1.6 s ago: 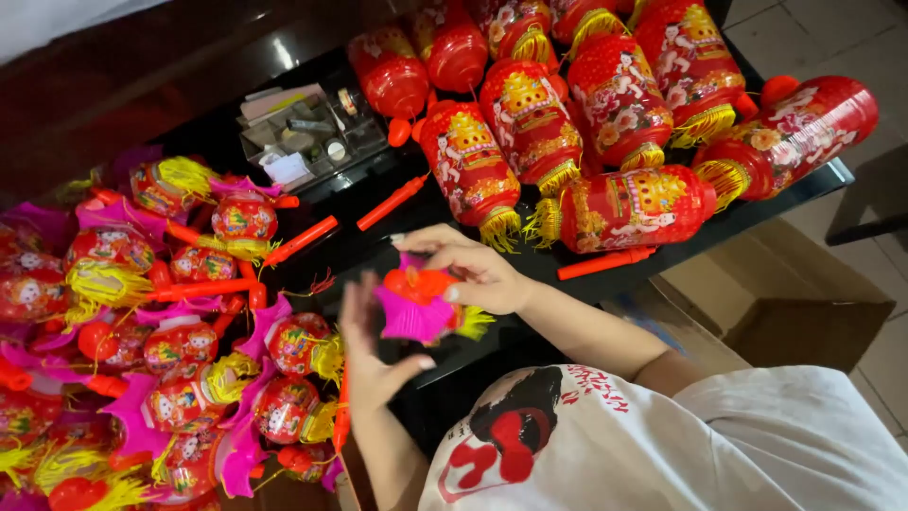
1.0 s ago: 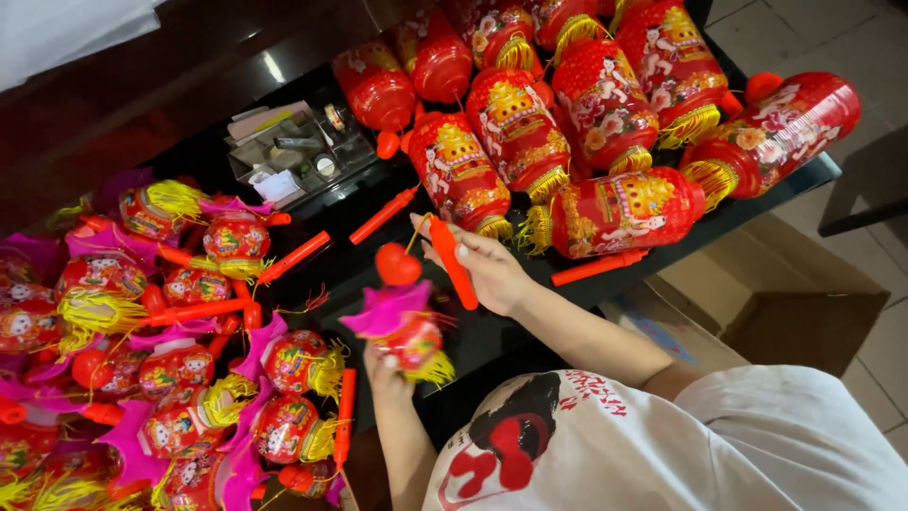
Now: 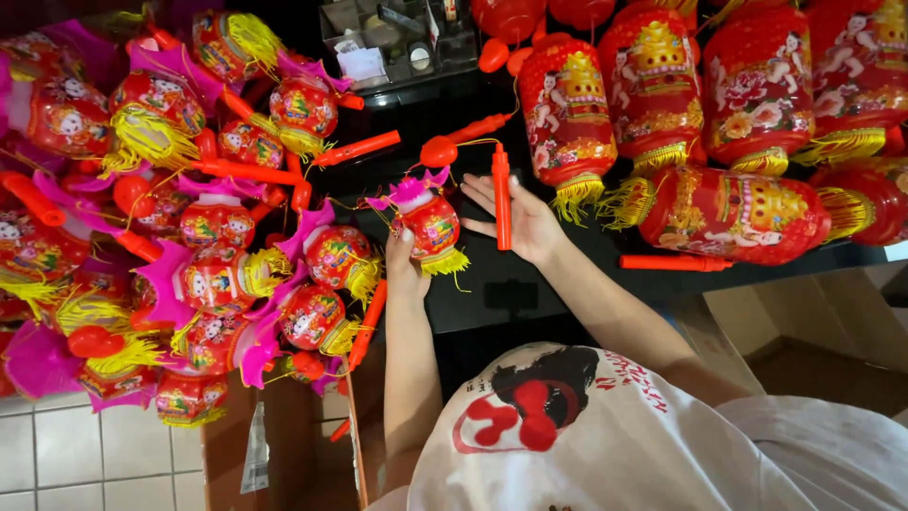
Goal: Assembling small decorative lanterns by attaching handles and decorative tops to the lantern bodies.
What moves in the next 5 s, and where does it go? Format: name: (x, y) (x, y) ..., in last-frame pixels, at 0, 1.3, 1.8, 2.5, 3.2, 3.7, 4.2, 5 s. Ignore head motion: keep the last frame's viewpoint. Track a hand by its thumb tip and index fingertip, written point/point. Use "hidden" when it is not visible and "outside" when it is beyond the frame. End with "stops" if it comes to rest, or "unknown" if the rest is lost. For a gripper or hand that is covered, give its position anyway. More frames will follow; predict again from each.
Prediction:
small round red lantern with pink roof: (428, 224) (487, 281) (445, 227) (431, 229) (381, 207) stops
red plastic lantern handle stick: (502, 197) (535, 264) (520, 221) (505, 223) (505, 221) (488, 201) (484, 211) (480, 204)
left hand: (409, 226)/(413, 202) (472, 314)/(485, 308) (412, 223)/(434, 209) (425, 235)/(395, 227) (508, 243)/(480, 219) (449, 176)/(455, 164) (442, 187)/(448, 177) (433, 186)/(437, 177)
right hand: (508, 176)/(479, 180) (549, 316)/(518, 310) (513, 218)/(496, 206) (501, 208)/(491, 223) (502, 213)/(499, 221) (515, 204)/(494, 204) (498, 232)/(498, 207) (514, 222)/(513, 219)

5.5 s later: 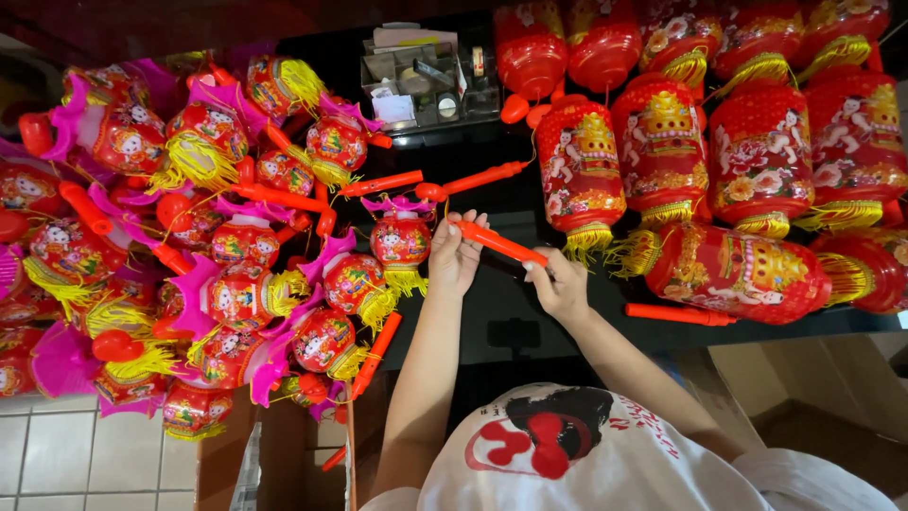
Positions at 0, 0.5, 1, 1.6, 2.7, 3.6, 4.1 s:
red plastic lantern handle stick: (499, 243) (501, 243) (501, 243) (504, 243) (482, 228) (483, 235) (479, 213)
left hand: (454, 226)/(458, 217) (460, 223)/(464, 213) (460, 222)/(465, 213) (460, 221)/(465, 213) (473, 215)/(487, 225) (460, 205)/(474, 210) (431, 213)/(441, 216)
right hand: (527, 264)/(526, 259) (523, 261)/(525, 252) (521, 261)/(521, 251) (520, 257)/(523, 246) (476, 223)/(484, 210) (473, 248)/(477, 219) (480, 226)/(480, 193)

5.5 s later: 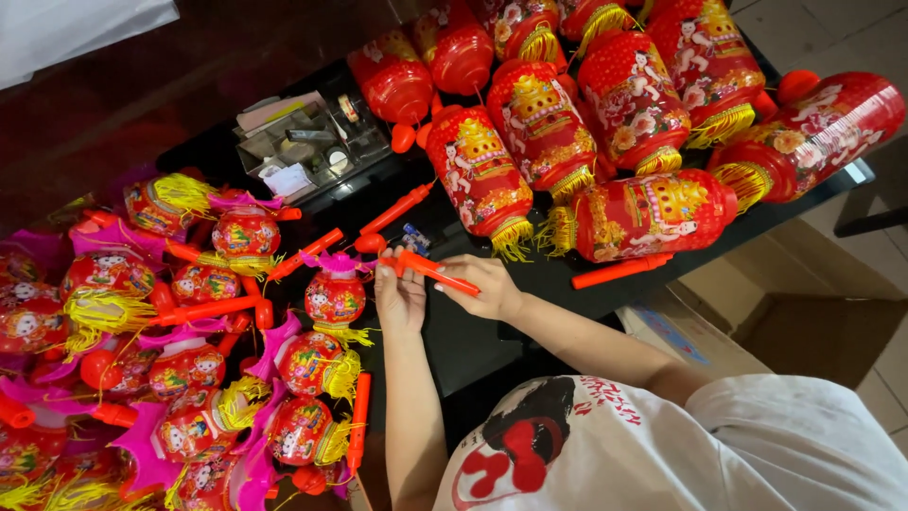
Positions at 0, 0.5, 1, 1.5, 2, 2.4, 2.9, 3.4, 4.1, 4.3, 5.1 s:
small round red lantern with pink roof: (335, 297) (335, 297) (335, 297) (335, 297) (335, 297) (335, 297) (335, 297) (335, 297) (327, 296) (333, 310) (433, 326)
red plastic lantern handle stick: (437, 274) (434, 270) (427, 268) (423, 267) (431, 265) (426, 264) (428, 262) (431, 263) (429, 264) (433, 265) (490, 270)
left hand: (385, 267)/(388, 251) (383, 263)/(386, 251) (390, 261)/(385, 243) (395, 259)/(389, 237) (402, 259)/(396, 239) (399, 260)/(389, 240) (404, 261)/(395, 241) (409, 263)/(400, 244) (414, 265)/(401, 242) (418, 317)/(386, 284) (415, 336)/(423, 310)
right hand: (438, 282)/(437, 276) (438, 277)/(435, 266) (435, 278)/(431, 268) (443, 274)/(437, 268) (442, 280)/(443, 268) (436, 279)/(440, 263) (442, 274)/(444, 259) (444, 270)/(443, 267) (447, 263)/(443, 266) (450, 269)/(442, 257) (503, 269)/(480, 277)

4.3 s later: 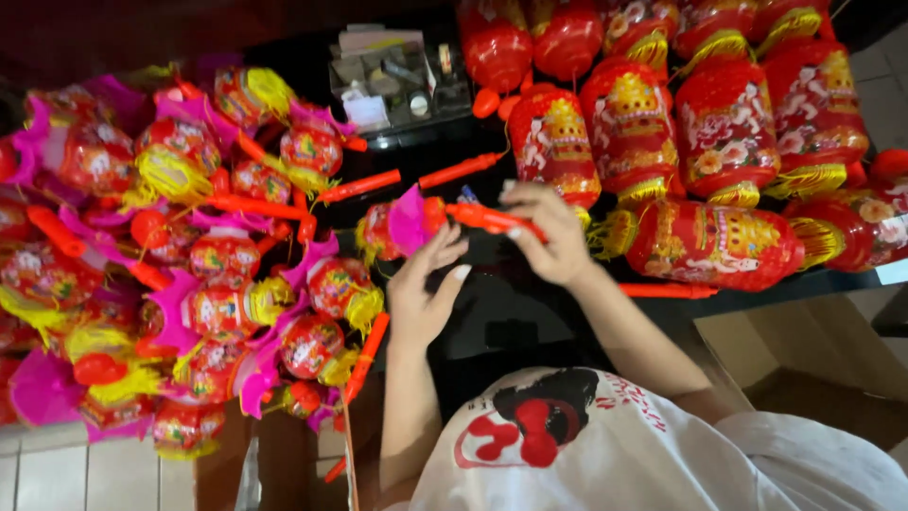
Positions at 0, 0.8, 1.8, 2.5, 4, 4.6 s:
small round red lantern with pink roof: (394, 230) (466, 285) (479, 314) (322, 451) hidden hidden
red plastic lantern handle stick: (495, 220) (543, 244) (516, 284) (314, 418) hidden hidden
small round red lantern with pink roof and handle: (338, 287) (338, 287) (338, 287) (338, 287) (352, 275) (483, 235)
left hand: (464, 266)/(446, 225) (447, 289)/(458, 269) (476, 347)/(467, 309) (299, 474)/(315, 450) (378, 327)/(305, 285) (370, 283)/(298, 267)
right hand: (511, 227)/(505, 215) (557, 246)/(530, 249) (526, 329)/(517, 317) (319, 425)/(302, 413) (356, 309)/(346, 247) (495, 269)/(489, 179)

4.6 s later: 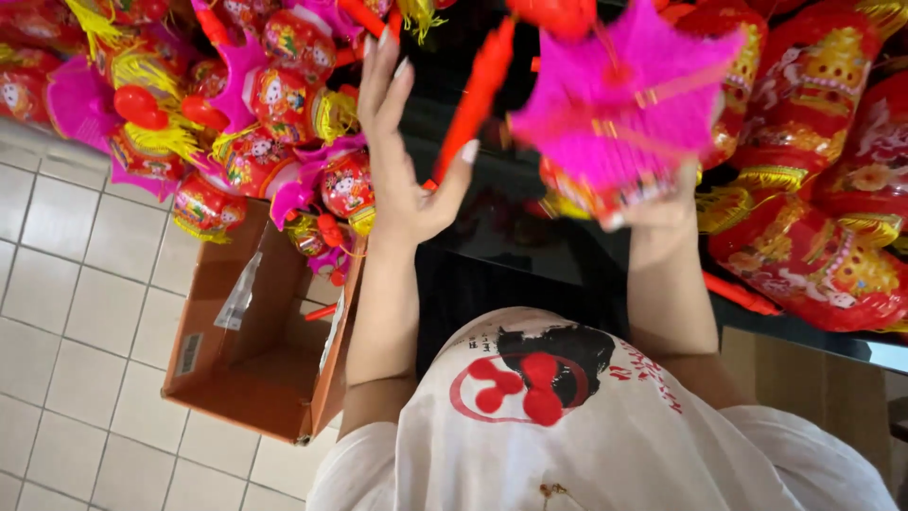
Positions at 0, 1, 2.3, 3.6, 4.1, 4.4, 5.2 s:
small round red lantern with pink roof and handle: (617, 135) (582, 174) (548, 129) (526, 122) (510, 86) (537, 166) (555, 210)
left hand: (464, 135)/(405, 70) (538, 128)/(534, 128) (555, 93)/(539, 110) (510, 118)/(520, 104) (511, 91)/(503, 92) (510, 141)/(509, 131) (580, 156)/(556, 142)
right hand: (597, 184)/(668, 65) (556, 232)/(635, 169) (562, 170)/(600, 128) (606, 143)/(617, 118) (541, 203)/(546, 200) (572, 189)/(591, 151) (579, 208)/(552, 171)

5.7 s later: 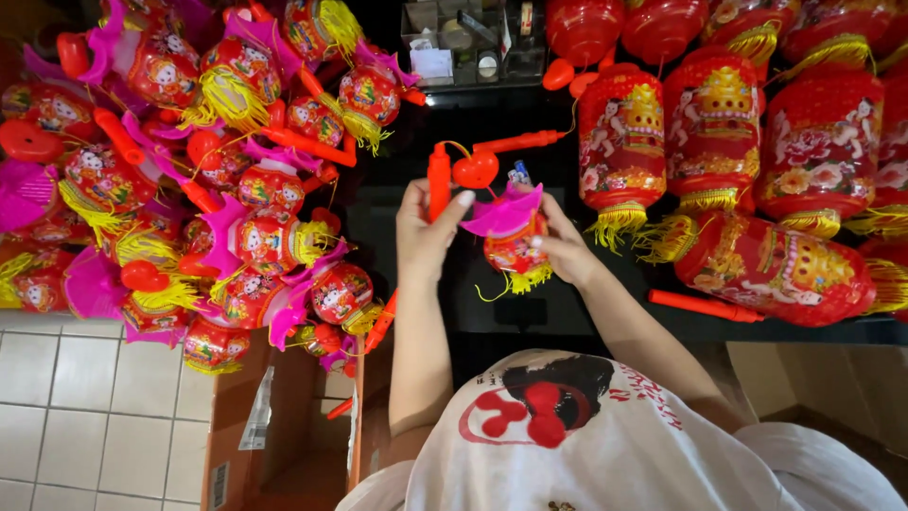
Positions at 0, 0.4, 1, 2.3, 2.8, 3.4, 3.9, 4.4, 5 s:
small round red lantern with pink roof and handle: (512, 234) (525, 230) (516, 225) (493, 205) (508, 241) (516, 246) (520, 222) (462, 206) (502, 218)
left hand: (467, 197)/(451, 190) (523, 201)/(481, 183) (533, 230)/(492, 198) (506, 245)/(468, 190) (499, 291)/(488, 230) (498, 277)/(483, 213) (508, 234)/(475, 193) (442, 212)/(410, 185) (483, 221)/(453, 186)
right hand: (526, 247)/(520, 188) (505, 254)/(554, 187) (516, 241)/(544, 184) (542, 230)/(571, 195) (533, 236)/(552, 193) (552, 244)/(531, 190) (515, 275)/(525, 267) (531, 271)/(534, 226) (529, 282)/(511, 290)

